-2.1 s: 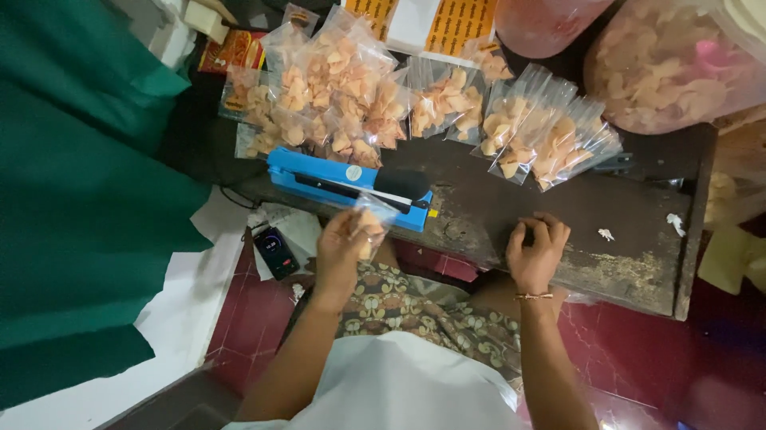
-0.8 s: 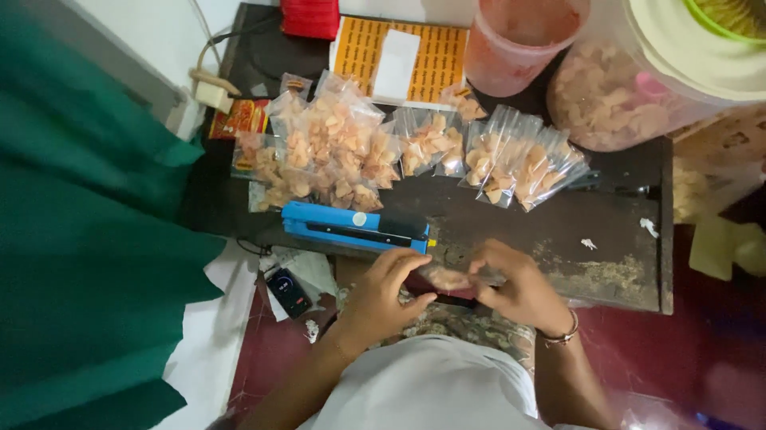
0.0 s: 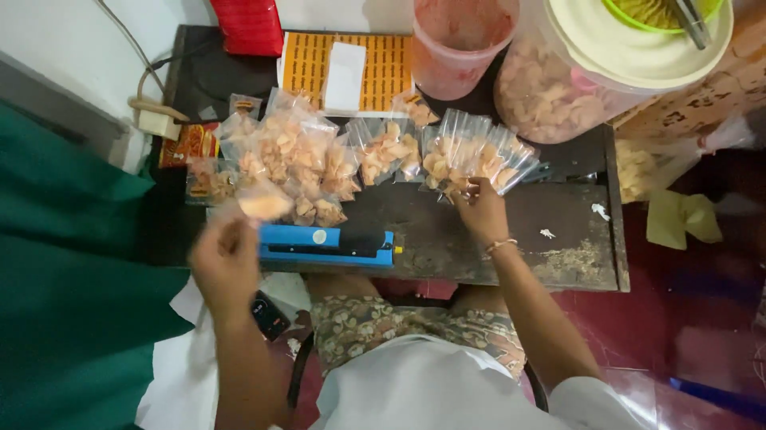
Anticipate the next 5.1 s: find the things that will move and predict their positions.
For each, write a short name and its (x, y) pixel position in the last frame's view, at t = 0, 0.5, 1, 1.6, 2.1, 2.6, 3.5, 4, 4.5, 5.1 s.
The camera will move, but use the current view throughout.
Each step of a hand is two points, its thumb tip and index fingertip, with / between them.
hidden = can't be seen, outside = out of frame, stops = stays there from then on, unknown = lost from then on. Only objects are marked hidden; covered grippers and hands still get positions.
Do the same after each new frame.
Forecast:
small clear bag of chips: (262, 204) (251, 188) (252, 204) stops
small clear bag of chips: (458, 179) (456, 177) (465, 186) (448, 250) (427, 275) (418, 286) (407, 282) (404, 274) (395, 296) (371, 294)
left hand: (253, 221)/(251, 216) (259, 184)/(257, 176) (245, 208)/(241, 219) (424, 271)/(414, 244) (419, 270)/(420, 265) (403, 278)/(404, 276) (389, 280)/(393, 273) (388, 281)/(392, 283) (380, 282)/(375, 266) (379, 285)/(370, 288)
right hand: (453, 194)/(470, 182) (454, 190)/(471, 169) (456, 202)/(476, 180) (427, 270)/(462, 223) (446, 270)/(449, 262) (444, 273)/(452, 263) (429, 279)/(426, 261) (431, 279)/(423, 274) (417, 280)/(417, 266) (390, 274)/(394, 262)

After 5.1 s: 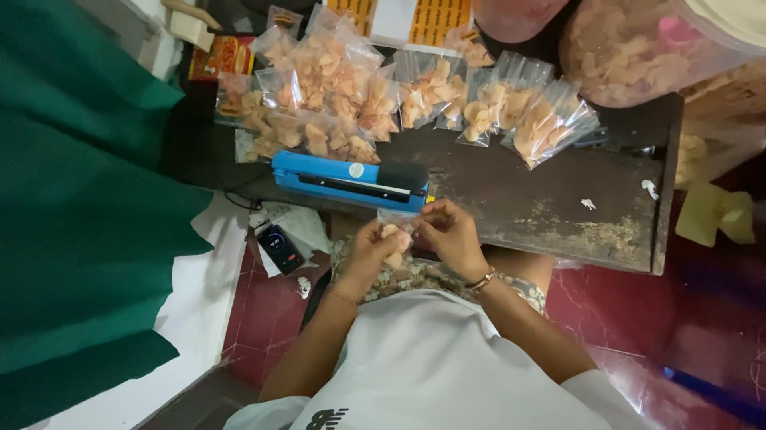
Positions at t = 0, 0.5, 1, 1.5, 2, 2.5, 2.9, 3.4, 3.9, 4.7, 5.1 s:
small clear bag of chips: (396, 239) (373, 229) (353, 211) stops
left hand: (407, 231)/(396, 233) (387, 222)/(379, 225) (363, 198)/(361, 204) (360, 197)/(356, 203) (362, 195)/(357, 200) (360, 192)/(355, 200) (359, 198)/(353, 211) (327, 203)/(300, 199) (407, 97)/(395, 76) (413, 101)/(402, 82) (414, 102)/(403, 82)
right hand: (418, 222)/(423, 211) (398, 212)/(403, 204) (449, 186)/(449, 176) (416, 196)/(406, 175) (429, 202)/(414, 183) (429, 207)/(413, 185) (421, 209)/(414, 187) (420, 205)/(412, 187) (419, 206)/(415, 187) (416, 208)/(411, 189) (414, 210)/(409, 192)

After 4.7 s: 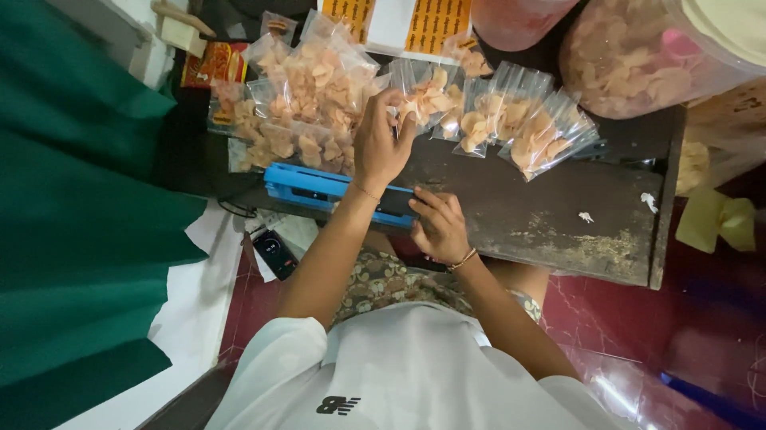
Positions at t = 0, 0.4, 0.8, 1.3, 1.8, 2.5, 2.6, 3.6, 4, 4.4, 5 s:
small clear bag of chips: (343, 224) (343, 224) (343, 224) (343, 224) (346, 221) (342, 220) (342, 219) (334, 221) (330, 220) (351, 243) (397, 266)
left hand: (410, 113)/(399, 93) (412, 114)/(400, 94) (424, 118)/(406, 134) (280, 174)/(278, 161) (349, 225)/(341, 221) (342, 220)/(344, 220) (341, 220)/(345, 222) (326, 222)/(332, 228) (315, 228)/(321, 235) (343, 247)/(338, 254) (390, 279)/(392, 254)
right hand: (414, 220)/(408, 202) (411, 223)/(407, 204) (414, 222)/(409, 202) (413, 222)/(409, 203) (414, 228)/(411, 194) (504, 209)/(510, 192) (506, 209)/(512, 192) (503, 207)/(507, 199) (503, 209)/(506, 199) (491, 215)/(488, 208) (433, 251)/(436, 243)

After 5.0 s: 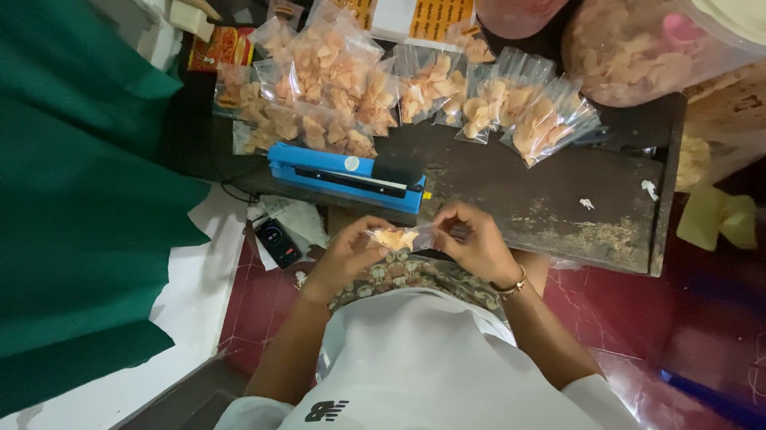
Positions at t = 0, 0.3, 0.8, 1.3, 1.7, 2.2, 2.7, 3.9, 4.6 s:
small clear bag of chips: (396, 238) (399, 243) (400, 244) (284, 90) (279, 95) hidden hidden hidden hidden
small clear bag of chips: (536, 125) (536, 125) (536, 125) (536, 125) (536, 125) (536, 120) (535, 118) (464, 234) (461, 219)
left hand: (389, 253)/(392, 231) (391, 254)/(396, 232) (388, 257)/(394, 233) (293, 106)/(272, 90) (277, 96)/(267, 102) (211, 198)/(223, 211) (237, 195)/(222, 186) (471, 218)/(467, 208) (471, 202)/(458, 183)
right hand: (432, 228)/(435, 221) (433, 232)/(436, 225) (439, 236)/(444, 194) (506, 223)/(507, 203) (524, 211)/(525, 200) (521, 127)/(560, 115) (519, 137)/(540, 123) (475, 224)/(483, 221) (473, 219)/(481, 196)

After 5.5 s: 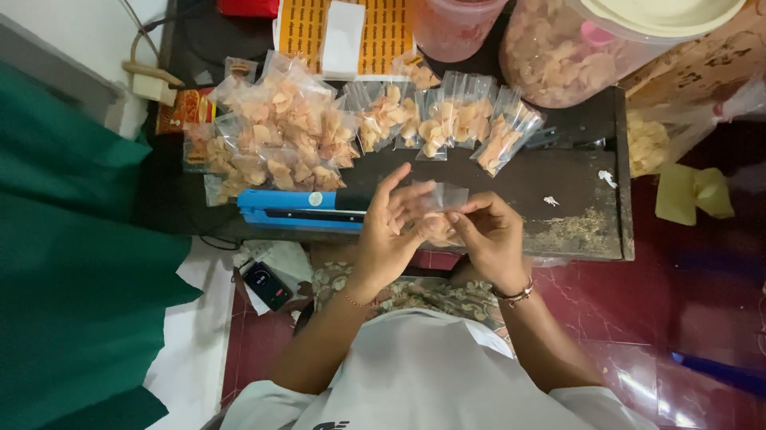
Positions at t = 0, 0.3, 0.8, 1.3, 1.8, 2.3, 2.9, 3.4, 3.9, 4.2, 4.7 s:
small clear bag of chips: (440, 220) (435, 222) (435, 210) (439, 209) (448, 215) (443, 217) (453, 208) (447, 212) (441, 214) (435, 215) (428, 208)
left hand: (441, 219)/(409, 164) (433, 216)/(412, 178) (436, 210)/(420, 174) (442, 209)/(434, 172) (449, 210)/(431, 167) (452, 213)/(447, 215) (451, 204)/(453, 194) (444, 205)/(440, 190) (434, 197)/(441, 193) (429, 204)/(412, 193) (410, 206)/(419, 197)
right hand: (454, 215)/(464, 210) (449, 217)/(458, 213) (467, 207)/(496, 160) (476, 213)/(513, 162) (462, 218)/(481, 186) (460, 210)/(489, 170) (471, 208)/(496, 170) (468, 208)/(491, 174) (468, 208)/(487, 209) (465, 212)/(468, 202) (450, 214)/(456, 199)

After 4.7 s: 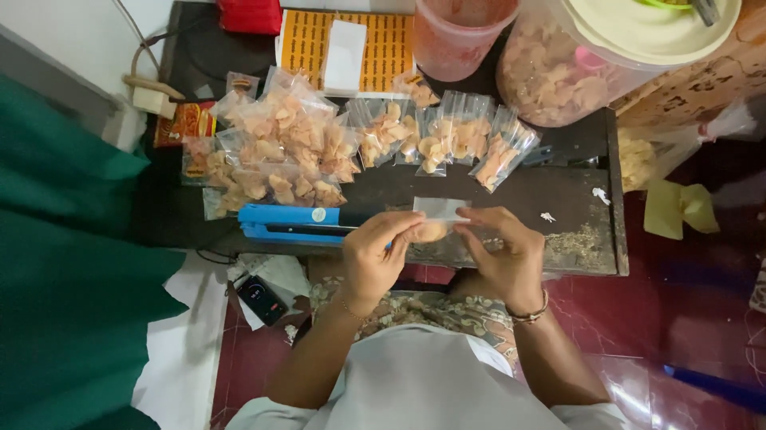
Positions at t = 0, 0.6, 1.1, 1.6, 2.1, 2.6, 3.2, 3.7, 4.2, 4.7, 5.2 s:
small clear bag of chips: (433, 225) (414, 263) (378, 278) (322, 254) stops
left hand: (415, 223)/(423, 214) (400, 250)/(385, 234) (369, 270)/(367, 266) (317, 238)/(317, 236) (318, 230)/(316, 233) (314, 237)/(315, 235) (297, 251)/(297, 250) (311, 164)/(297, 147) (365, 172)/(352, 153) (275, 215)/(270, 205) (304, 254)/(313, 250)
right hand: (453, 231)/(459, 216) (437, 241)/(437, 225) (395, 259)/(402, 247) (387, 231)/(381, 212) (399, 235)/(380, 217) (402, 238)/(381, 220) (402, 239)/(384, 221) (400, 237)/(383, 224) (399, 230)/(384, 226) (399, 227)/(385, 226) (403, 226)/(386, 223)

